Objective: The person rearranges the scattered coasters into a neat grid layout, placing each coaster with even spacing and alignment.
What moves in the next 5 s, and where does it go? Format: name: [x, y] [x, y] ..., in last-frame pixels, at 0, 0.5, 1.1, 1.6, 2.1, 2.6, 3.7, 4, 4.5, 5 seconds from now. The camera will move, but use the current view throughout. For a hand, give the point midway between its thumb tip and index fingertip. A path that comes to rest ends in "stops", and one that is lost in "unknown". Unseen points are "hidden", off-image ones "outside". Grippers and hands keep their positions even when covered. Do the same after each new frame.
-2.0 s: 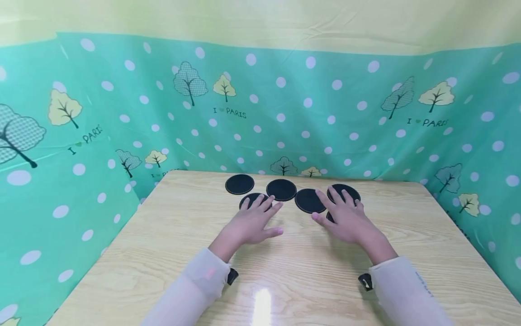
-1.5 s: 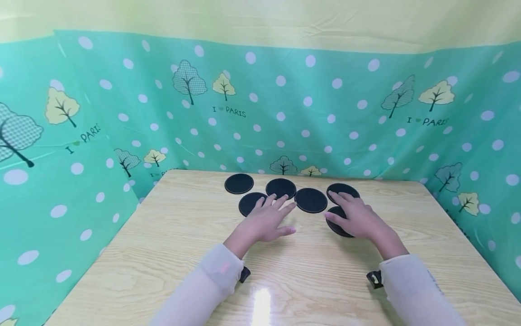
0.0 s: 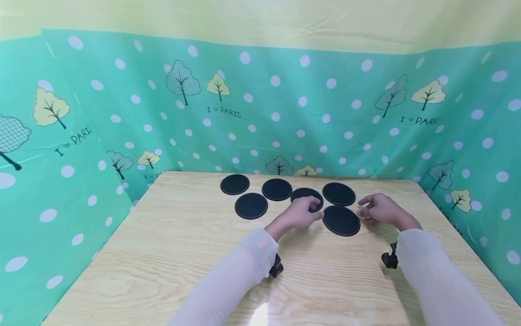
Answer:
round black coaster: [341, 221] [341, 221] [341, 221] [341, 218] [333, 214] [325, 215] [298, 221] [290, 227] [278, 236] [266, 242]
left hand: [320, 209] [322, 213] [323, 216] [324, 215] [315, 210] [306, 210] [278, 217] [270, 223] [259, 233] [245, 238]
right hand: [358, 211] [356, 213] [352, 213] [352, 212] [347, 209] [339, 209] [312, 214] [304, 219] [292, 228] [280, 234]

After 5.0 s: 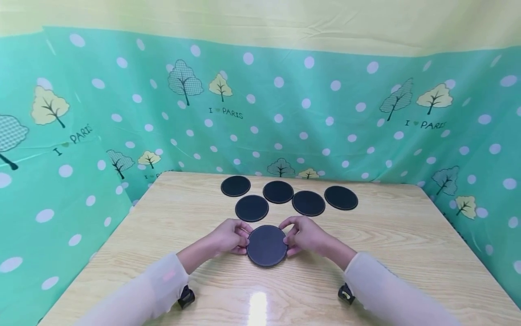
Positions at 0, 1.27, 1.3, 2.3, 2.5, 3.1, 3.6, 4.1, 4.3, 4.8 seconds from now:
round black coaster: [267, 245] [254, 244] stops
left hand: [246, 241] [233, 238] [233, 238] [231, 236] [230, 234] [228, 216] [228, 206] [229, 201] stops
right hand: [281, 238] [266, 239] [266, 239] [269, 240] [270, 235] [273, 220] [270, 210] [265, 207] stops

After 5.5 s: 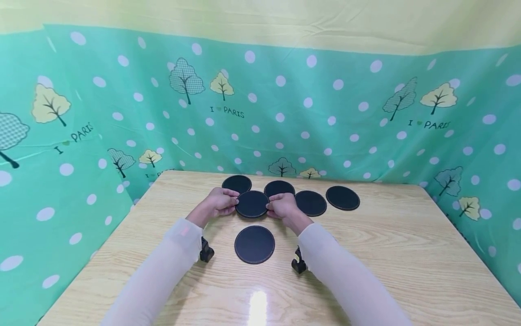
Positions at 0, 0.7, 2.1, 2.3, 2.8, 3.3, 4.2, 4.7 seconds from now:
round black coaster: [252, 204] [256, 206] [284, 221] [288, 225] [293, 235] [296, 241] [296, 246] [297, 248]
left hand: [236, 200] [239, 202] [265, 219] [269, 222] [275, 232] [278, 238] [278, 244] [278, 245]
right hand: [264, 204] [268, 204] [297, 217] [301, 220] [307, 230] [309, 237] [309, 243] [309, 245]

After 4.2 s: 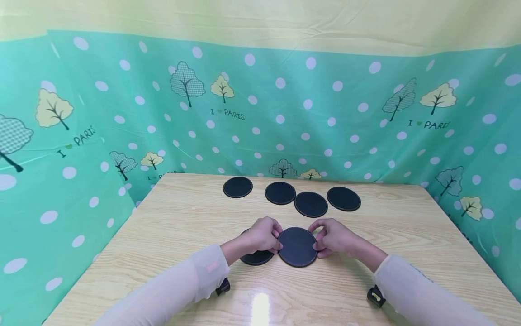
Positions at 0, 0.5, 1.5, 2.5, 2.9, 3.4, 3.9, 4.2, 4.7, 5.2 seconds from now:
left hand: [279, 245] [279, 246] [284, 227] [292, 205] [296, 204] [295, 203] [295, 202] [293, 199] [291, 198] [294, 201]
right hand: [310, 244] [310, 246] [319, 224] [322, 202] stops

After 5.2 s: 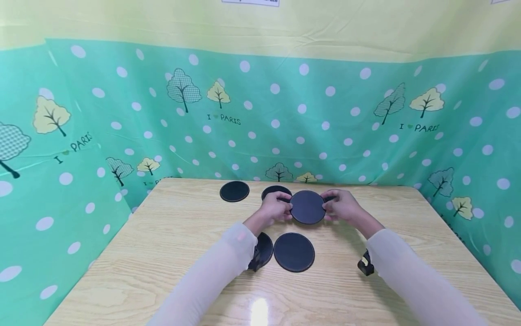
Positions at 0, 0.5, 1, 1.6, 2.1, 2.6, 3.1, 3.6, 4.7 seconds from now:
round black coaster: [308, 207] [313, 215] [319, 225] [333, 237] [337, 246] [338, 252] [338, 255] stops
left hand: [290, 203] [295, 212] [300, 223] [313, 234] [318, 242] [319, 248] [319, 250] [319, 250] [317, 218]
right hand: [320, 202] [329, 211] [333, 219] [347, 229] [353, 238] [353, 246] [351, 252] [351, 252] [359, 218]

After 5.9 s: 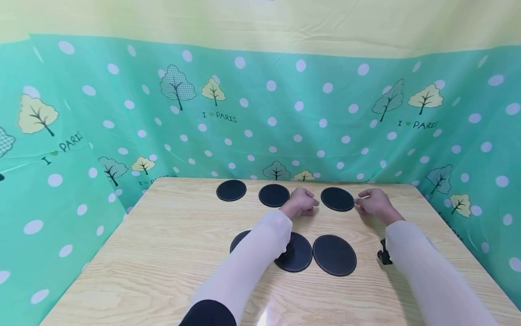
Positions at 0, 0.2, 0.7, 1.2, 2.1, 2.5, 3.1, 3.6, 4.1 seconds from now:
round black coaster: [337, 199] [337, 199] [337, 199] [337, 199] [338, 198] [336, 195] [329, 189] [316, 188] [307, 193]
left hand: [315, 202] [316, 200] [318, 198] [321, 199] [324, 200] [321, 195] [311, 187] [299, 188] [288, 193]
right hand: [357, 200] [356, 199] [352, 197] [350, 197] [351, 196] [350, 193] [343, 186] [330, 184] [322, 190]

